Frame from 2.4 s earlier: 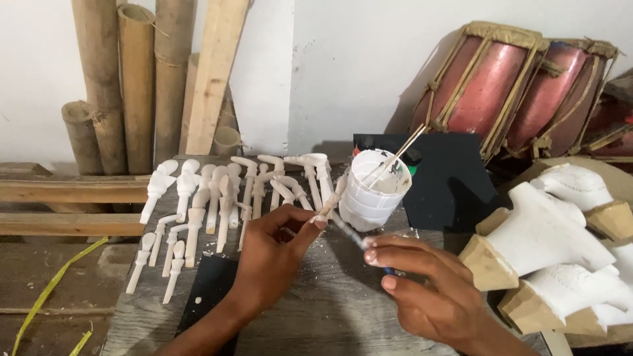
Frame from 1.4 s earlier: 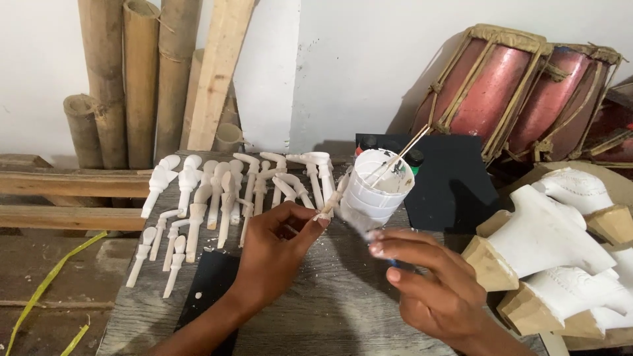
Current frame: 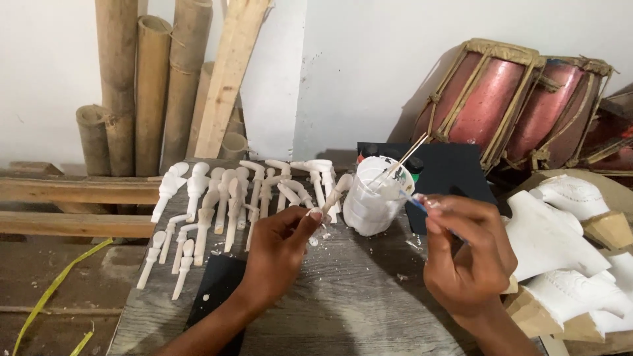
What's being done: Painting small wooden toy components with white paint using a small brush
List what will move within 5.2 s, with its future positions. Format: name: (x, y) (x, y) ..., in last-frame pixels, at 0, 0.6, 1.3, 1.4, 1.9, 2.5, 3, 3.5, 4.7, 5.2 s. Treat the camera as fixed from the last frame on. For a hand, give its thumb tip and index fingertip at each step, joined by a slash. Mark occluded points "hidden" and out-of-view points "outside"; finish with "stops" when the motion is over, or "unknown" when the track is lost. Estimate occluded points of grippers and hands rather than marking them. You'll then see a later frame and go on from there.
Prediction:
small carved wooden puppet arm: (333, 197) (327, 192) (329, 193) (330, 193) (328, 191) (322, 192) (326, 190) (326, 197) (338, 200) (339, 200)
small blue-handled paintbrush: (414, 202) (398, 188) (414, 195) (418, 196) (421, 197) (431, 196) (442, 195) (402, 181) (420, 227) (394, 226)
left hand: (319, 218)/(325, 233) (310, 208)/(314, 239) (309, 210)/(321, 224) (309, 212)/(321, 224) (322, 216)/(331, 216) (319, 218)/(330, 218) (317, 214)/(326, 212) (316, 220)/(330, 223) (325, 225)/(334, 224) (325, 225)/(334, 221)
right hand: (434, 215)/(436, 212) (403, 196)/(399, 180) (442, 192)/(422, 187) (444, 195)/(427, 185) (413, 197)/(417, 182) (445, 197)/(442, 188) (469, 195)/(470, 186) (402, 188)/(394, 176) (453, 245)/(451, 240) (417, 252)/(417, 244)

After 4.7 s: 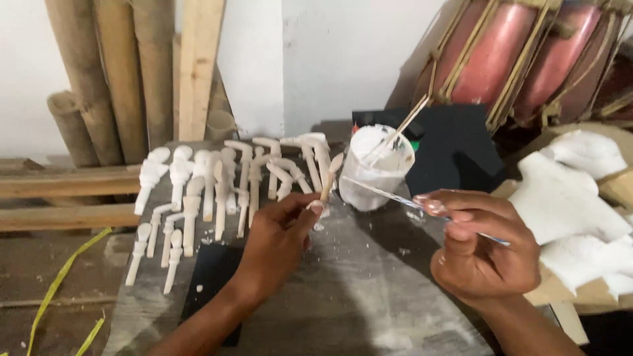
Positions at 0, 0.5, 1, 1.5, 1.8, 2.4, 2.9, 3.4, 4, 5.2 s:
small blue-handled paintbrush: (420, 207) (391, 208) (388, 209) (393, 209) (383, 217) (388, 214) (389, 215) (375, 234) (375, 233) (376, 228)
right hand: (459, 226)/(457, 219) (417, 236)/(417, 226) (419, 242)/(415, 231) (420, 243)/(417, 233) (414, 249)/(403, 240) (416, 249)/(411, 237) (415, 252)/(408, 243) (414, 268)/(401, 250) (413, 264)/(399, 246) (413, 262)/(407, 248)

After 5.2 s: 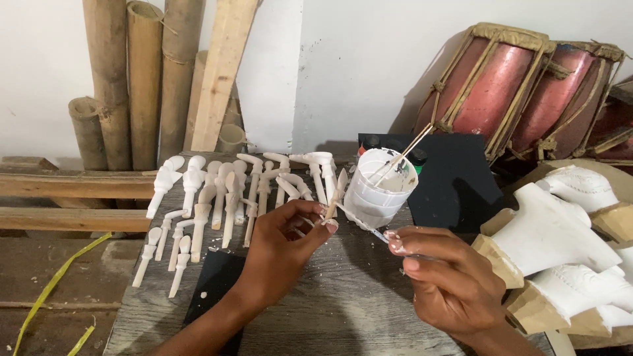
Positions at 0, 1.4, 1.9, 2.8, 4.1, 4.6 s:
small carved wooden puppet arm: (336, 196) (332, 200) (329, 199) (326, 200) stops
small blue-handled paintbrush: (383, 238) (373, 247) (363, 250) (357, 244) (356, 243) (347, 248)
left hand: (331, 225)/(326, 218) (329, 226)/(319, 217) (326, 221)/(317, 215) (322, 220)/(313, 216) (317, 219)/(309, 213) (319, 217)/(308, 212)
right hand: (416, 272)/(412, 258) (398, 290)/(395, 278) (384, 284)/(378, 281) (390, 288)/(375, 276) (393, 281)/(378, 276) (379, 299)/(358, 287)

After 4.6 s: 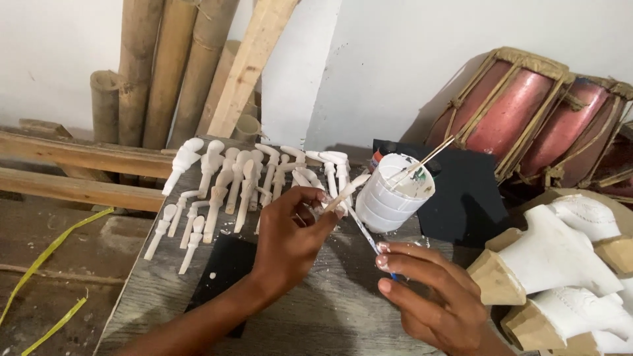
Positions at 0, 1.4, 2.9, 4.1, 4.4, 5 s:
small carved wooden puppet arm: (345, 193) (351, 193) (358, 188) (349, 188) (351, 190) (354, 193)
small blue-handled paintbrush: (372, 242) (383, 247) (392, 245) (390, 240) (395, 241) (415, 243)
left hand: (340, 212)/(329, 206) (343, 214)/(334, 207) (342, 209)/(346, 216) (337, 208)/(340, 204) (338, 212)/(340, 208) (336, 207)/(337, 199)
right hand: (399, 295)/(381, 280) (403, 298)/(392, 282) (416, 279)/(399, 274) (407, 278)/(402, 270) (407, 285)/(401, 274) (434, 283)/(432, 274)

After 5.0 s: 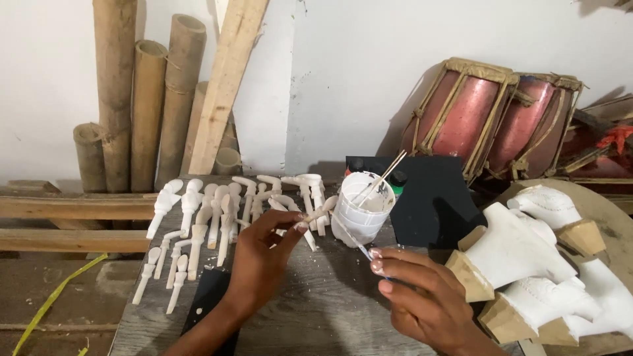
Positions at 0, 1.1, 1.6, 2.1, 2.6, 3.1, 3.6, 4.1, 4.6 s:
small blue-handled paintbrush: (367, 254) (373, 236) (371, 240) (368, 234) (372, 235) (368, 236) (365, 239) (363, 239) (351, 250)
left hand: (303, 228)/(304, 221) (303, 228)/(301, 223) (302, 227)/(298, 221) (304, 229)/(300, 224) (303, 224)/(306, 220) (296, 219)/(305, 218) stops
right hand: (388, 289)/(382, 281) (388, 267)/(381, 265) (391, 266)/(383, 265) (386, 254)/(375, 254) (387, 257)/(380, 257) (377, 259)/(374, 255) (379, 266)/(376, 264) (379, 264)/(373, 263) (367, 281)/(365, 278)

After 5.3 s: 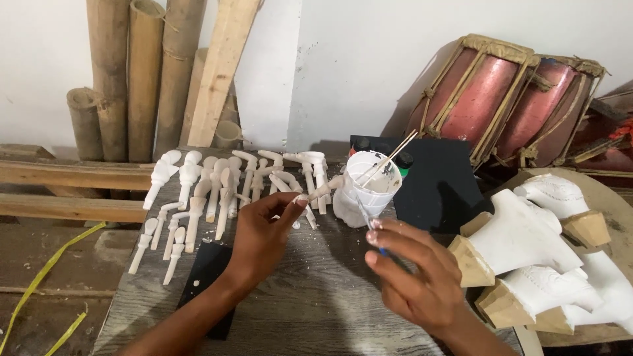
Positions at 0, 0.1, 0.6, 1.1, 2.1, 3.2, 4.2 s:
small carved wooden puppet arm: (323, 190) (324, 189) (324, 188) (317, 181) (316, 173) (311, 177) (317, 180)
small blue-handled paintbrush: (370, 224) (358, 231) (379, 215) (412, 189) (420, 187) (438, 194) (441, 190)
left hand: (303, 201)/(311, 204) (303, 201)/(311, 203) (303, 201)/(310, 203) (297, 200)/(305, 194) (299, 201)/(302, 191) (305, 209)/(307, 193) (309, 206)/(314, 199)
right hand: (386, 257)/(371, 252) (374, 260)/(369, 256) (391, 243)/(384, 238) (420, 191)/(422, 186) (468, 181)/(449, 174) (468, 189)/(474, 188) (468, 192)/(487, 179)

